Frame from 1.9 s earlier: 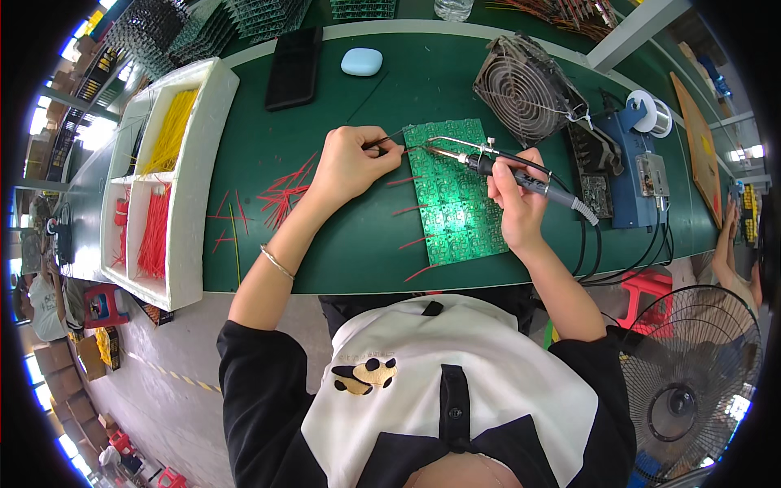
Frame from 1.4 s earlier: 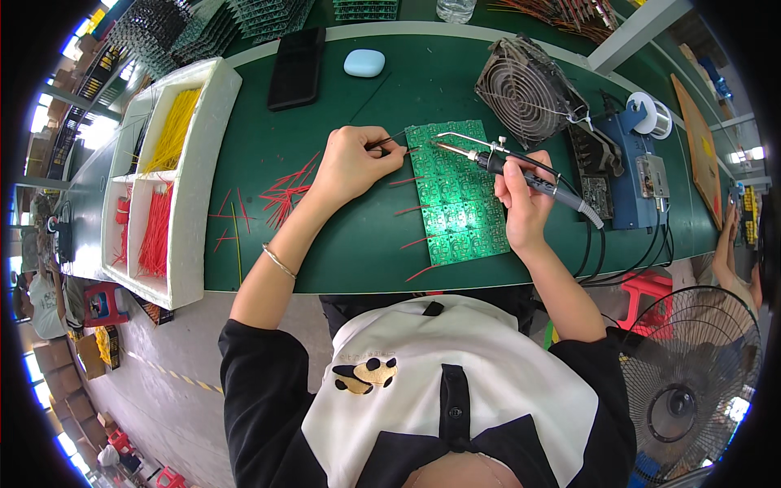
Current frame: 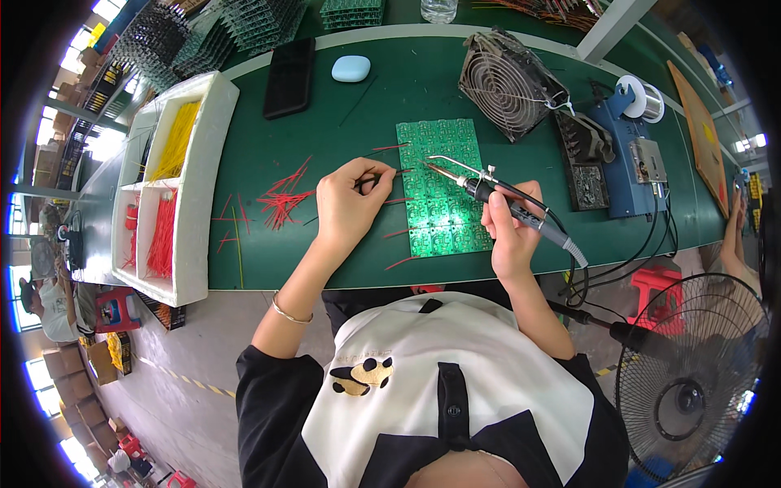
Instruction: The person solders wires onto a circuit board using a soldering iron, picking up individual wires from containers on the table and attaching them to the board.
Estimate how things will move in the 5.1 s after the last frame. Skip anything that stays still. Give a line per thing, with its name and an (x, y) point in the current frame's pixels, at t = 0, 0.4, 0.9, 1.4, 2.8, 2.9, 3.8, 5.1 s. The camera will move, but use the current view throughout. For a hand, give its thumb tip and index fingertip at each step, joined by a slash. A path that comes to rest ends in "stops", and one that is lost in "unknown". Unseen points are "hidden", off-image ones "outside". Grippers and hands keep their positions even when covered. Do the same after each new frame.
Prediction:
soldering iron: (495, 199) (492, 200) (488, 203) (488, 200) (499, 230) (497, 229) (493, 233) (513, 223)
black wire: (384, 176) (383, 178) (383, 178) (384, 178) (367, 186) stops
black wire: hidden hidden hidden hidden (395, 207) (394, 207) (394, 206) (373, 218)
left hand: (386, 175)/(384, 173) (385, 179)/(381, 178) (387, 177)/(381, 179) (386, 178)/(381, 180) (396, 212)/(397, 209) (395, 210)/(395, 209) (395, 210)/(393, 211) (316, 250)/(315, 251)
right hand: (494, 196)/(498, 195) (488, 198)/(494, 198) (482, 200)/(490, 198) (486, 197)/(491, 198) (500, 227)/(504, 225) (499, 228)/(504, 226) (488, 233)/(495, 227) (520, 222)/(522, 222)

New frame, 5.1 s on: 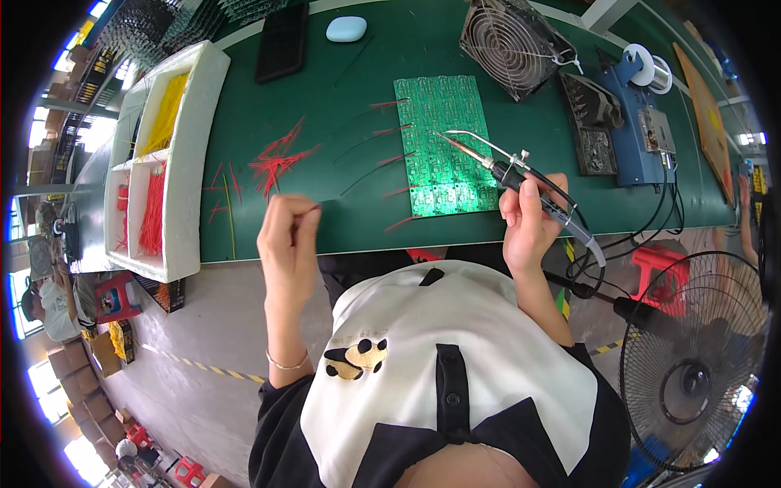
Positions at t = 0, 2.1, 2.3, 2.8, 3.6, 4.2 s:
soldering iron: (519, 183) (505, 225) (508, 218) (520, 211) (527, 224) (523, 226)
black wire: (325, 203) (406, 190) (406, 191) (406, 191) (380, 206) (380, 206)
left hand: (310, 212)/(310, 212) (401, 200)/(406, 191) (403, 200)/(406, 190) (401, 200)/(407, 189) (406, 226)/(412, 217) (405, 226)/(411, 218)
right hand: (526, 182)/(528, 183) (507, 223)/(515, 220) (512, 213)/(517, 217) (530, 206)/(528, 214) (553, 228)/(532, 210) (537, 229)/(520, 213)

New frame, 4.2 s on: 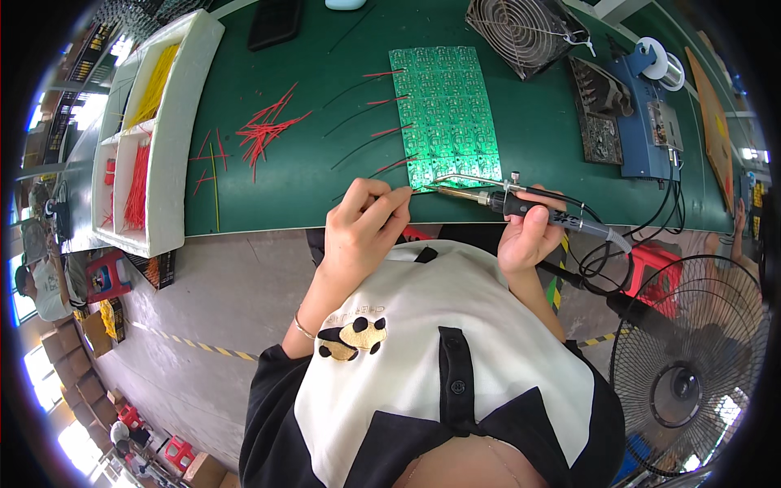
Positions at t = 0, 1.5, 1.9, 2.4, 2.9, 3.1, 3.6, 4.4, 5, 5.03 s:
soldering iron: (525, 207) (522, 207) (523, 206) (523, 208) (524, 207) (524, 208) (541, 182) (560, 160) (533, 190) (533, 190)
green circuit board: (445, 115) (445, 115) (445, 115) (445, 115) (445, 115) (445, 115) (444, 115) (448, 87) stops
black wire: (412, 193) (412, 194) (413, 194) (414, 194) (415, 194) (416, 194) (420, 195) (408, 158) (417, 162) (417, 162)
left hand: (398, 201)/(405, 192) (398, 201)/(405, 191) (399, 201)/(405, 190) (395, 202)/(405, 194) (400, 200)/(406, 192) (402, 202)/(408, 191) (406, 198)/(413, 190) (413, 157)/(414, 151) stops
right hand: (540, 212)/(522, 193) (538, 213)/(521, 192) (537, 210)/(520, 193) (536, 211)/(520, 194) (542, 210)/(523, 194) (540, 210)/(523, 195) (540, 185)/(546, 165) (570, 163)/(560, 148) (540, 188)/(538, 185) (540, 188)/(538, 184)

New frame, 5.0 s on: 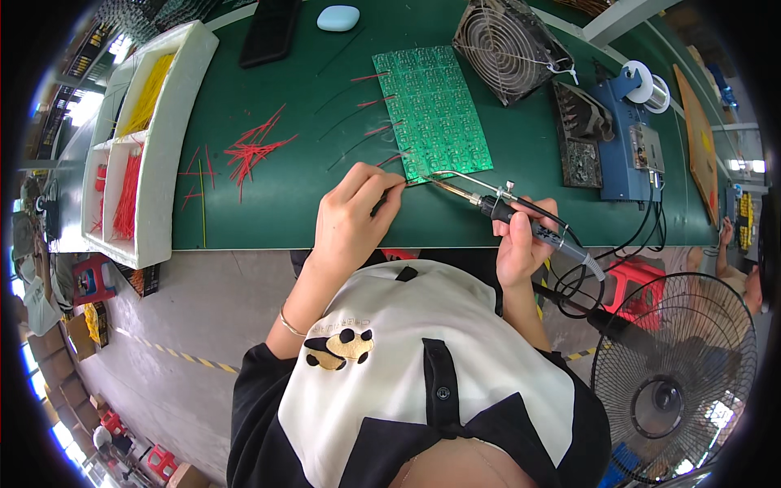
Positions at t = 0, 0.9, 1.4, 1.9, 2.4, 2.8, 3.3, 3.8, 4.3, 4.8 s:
soldering iron: (510, 216) (512, 211) (517, 208) (517, 209) (516, 210) (544, 179) (558, 174) (555, 173) (549, 178) (547, 175)
black wire: (398, 188) (406, 187) (409, 186) (412, 189) (410, 189) (393, 193) (370, 199) stops
left hand: (398, 187)/(395, 183) (400, 191)/(401, 186) (402, 189)/(401, 187) (402, 193)/(403, 187) (401, 192)/(402, 186) (398, 191)/(396, 173) (129, 156)/(135, 141) (131, 58)/(105, 54) (154, 85)/(151, 87) (121, 73)/(125, 74)

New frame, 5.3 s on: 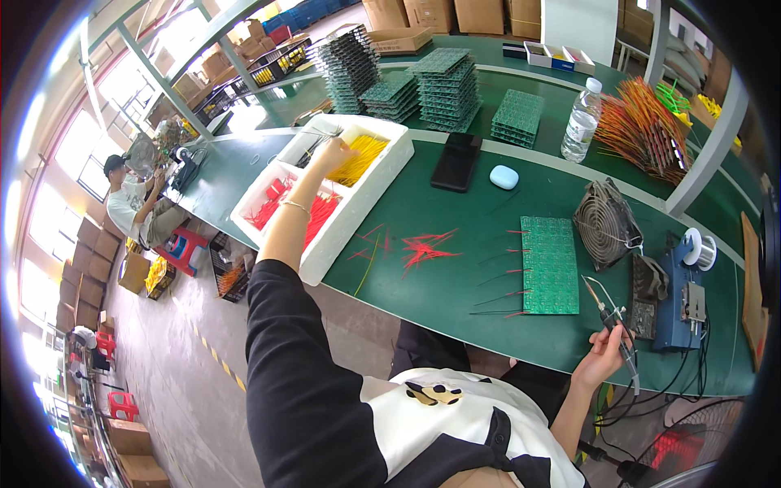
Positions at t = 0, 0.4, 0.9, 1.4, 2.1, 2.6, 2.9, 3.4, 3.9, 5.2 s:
soldering iron: (613, 325) (611, 326) (610, 329) (597, 315) (618, 299) (595, 274) (590, 271) (584, 273) (585, 273) (588, 281)
bunch of yellow wires: (350, 151) (335, 145) (364, 80) (532, 211) (506, 212) (502, 221) (501, 231) (504, 237) (497, 255) (498, 254)
left hand: (354, 152)/(342, 148) (337, 148)/(332, 146) (364, 109)/(363, 111) (517, 222)/(513, 221) (489, 220)/(489, 228) (492, 225)/(486, 230) (496, 234)/(498, 230) (497, 240)/(499, 238) (485, 233)/(497, 229) (506, 241)/(512, 235)
right hand: (623, 329)/(617, 327) (619, 328)/(614, 325) (618, 328)/(615, 326) (602, 320)/(600, 312) (623, 305)/(619, 295) (598, 268)/(595, 265) (591, 268)/(592, 263) (582, 271)/(586, 268) (583, 272)/(586, 267) (590, 276)/(587, 278)

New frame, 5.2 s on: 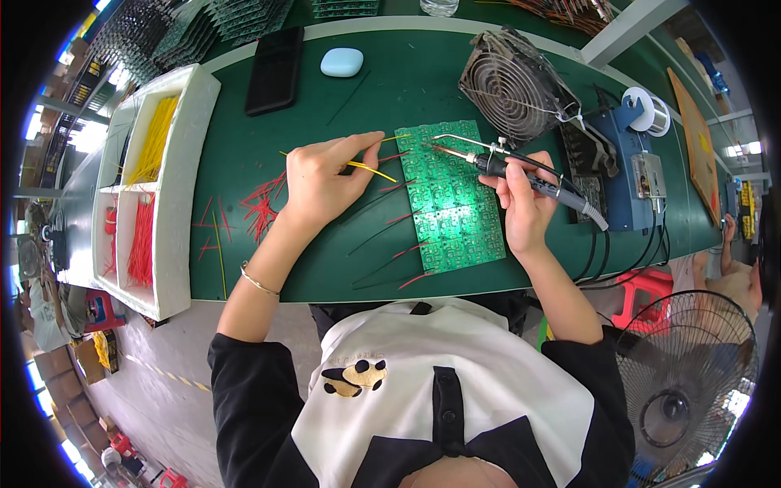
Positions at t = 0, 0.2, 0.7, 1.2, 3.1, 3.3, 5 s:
soldering iron: (510, 172) (510, 172) (503, 173) (502, 173) (510, 196) (507, 202) (508, 207)
bunch of yellow wires: (367, 168) (379, 172) (378, 173) (380, 174) (392, 174) (392, 174) hidden
yellow wire: (379, 140) (389, 151) (388, 151) (390, 150) (379, 159) stops
left hand: (372, 148)/(379, 136) (383, 157)/(385, 149) (384, 157)/(384, 152) (385, 157)/(385, 152) (374, 180)/(384, 174) (378, 183)/(385, 175) unknown
right hand: (511, 166)/(507, 168) (511, 164)/(507, 168) (503, 166)/(502, 169) (504, 166)/(501, 168) (511, 192)/(514, 189) (504, 199)/(509, 196) (511, 202)/(513, 203)

